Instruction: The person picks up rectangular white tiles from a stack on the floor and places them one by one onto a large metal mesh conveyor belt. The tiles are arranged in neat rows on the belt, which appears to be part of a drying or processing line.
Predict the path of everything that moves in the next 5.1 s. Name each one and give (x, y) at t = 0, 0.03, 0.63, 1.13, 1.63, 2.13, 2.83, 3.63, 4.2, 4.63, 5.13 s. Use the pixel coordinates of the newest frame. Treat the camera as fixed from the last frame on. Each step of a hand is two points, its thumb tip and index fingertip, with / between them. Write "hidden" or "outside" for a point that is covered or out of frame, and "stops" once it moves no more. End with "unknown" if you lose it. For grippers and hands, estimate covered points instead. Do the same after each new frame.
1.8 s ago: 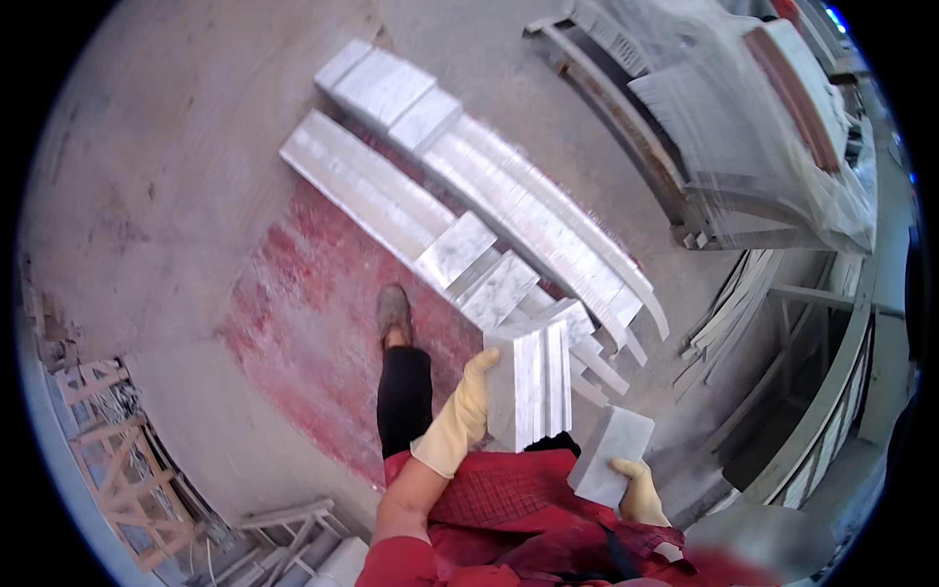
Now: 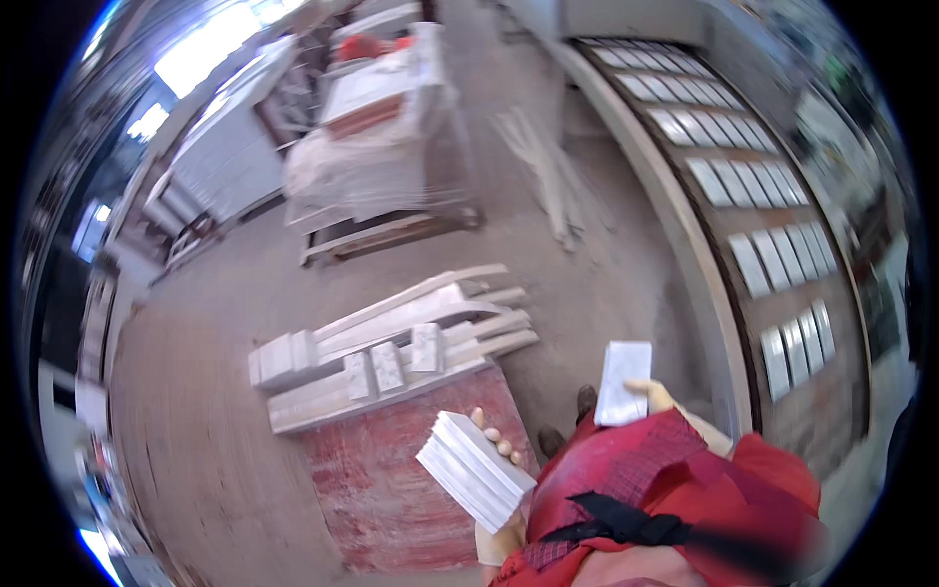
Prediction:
small stack of white marble tiles: (624, 382) (625, 377) (737, 439) (783, 460) (779, 448) (786, 441) stops
thick stack of white marble tiles: (474, 470) (471, 468) (611, 446) (658, 460) (672, 447) (703, 426) (700, 396) (814, 439) (792, 480) (800, 468) (806, 465)
left hand: (449, 446)/(468, 411) (452, 446)/(473, 411) (632, 418)/(653, 404) (681, 430)/(698, 417) (680, 411)/(705, 406) (695, 393)/(711, 382) (709, 363)/(704, 362) (828, 420)/(817, 421) (808, 462)/(798, 465) (817, 457)/(799, 463) (743, 323)/(725, 311)
right hand: (625, 379)/(607, 377) (630, 382)/(613, 382) (746, 443)/(732, 435) (783, 467)/(785, 446) (783, 454)/(782, 435) (774, 448)/(777, 413) (774, 415)/(754, 386) (840, 455)/(837, 443) (820, 491)/(812, 487) (820, 482)/(815, 481) (838, 473)/(841, 472)

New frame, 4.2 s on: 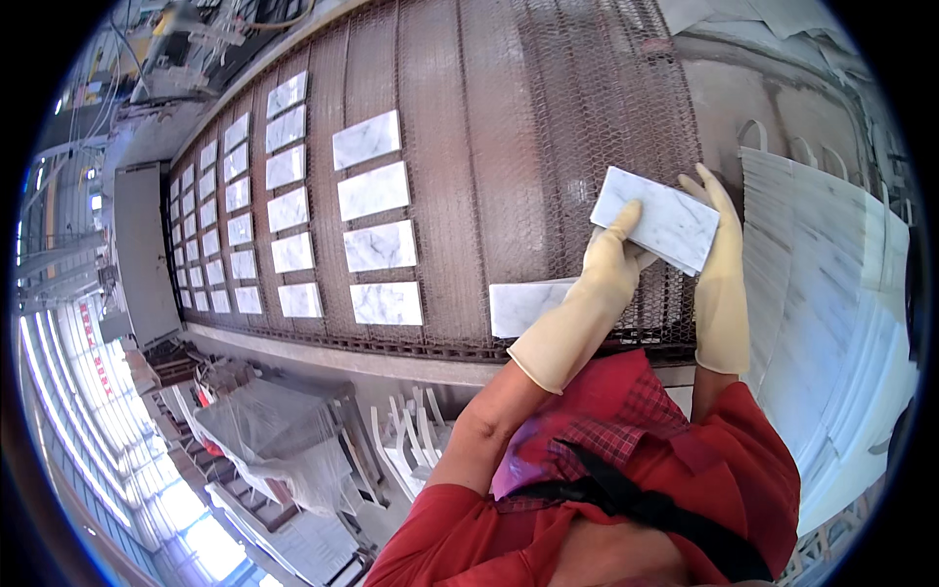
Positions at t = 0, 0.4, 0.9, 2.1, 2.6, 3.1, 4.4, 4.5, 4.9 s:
thick stack of white marble tiles: (654, 220) (637, 211) (629, 217) stops
single white marble tile: hidden hidden hidden (548, 283) (367, 98) (364, 93) (378, 50) (377, 51) (386, 91)
left hand: (631, 203)/(634, 200) (610, 237)/(618, 237) (356, 379)/(353, 372) (393, 349)/(389, 371) (399, 355)/(394, 376) (402, 359)/(396, 381) (410, 362)/(402, 383) stops
right hand: (711, 174)/(697, 167) (695, 163)/(692, 152) (694, 145)/(701, 117) (572, 323)/(527, 252) (397, 112)/(360, 77) (389, 103)/(354, 78) (430, 40)/(404, 33) (424, 42)/(396, 37) (382, 80)/(369, 63)

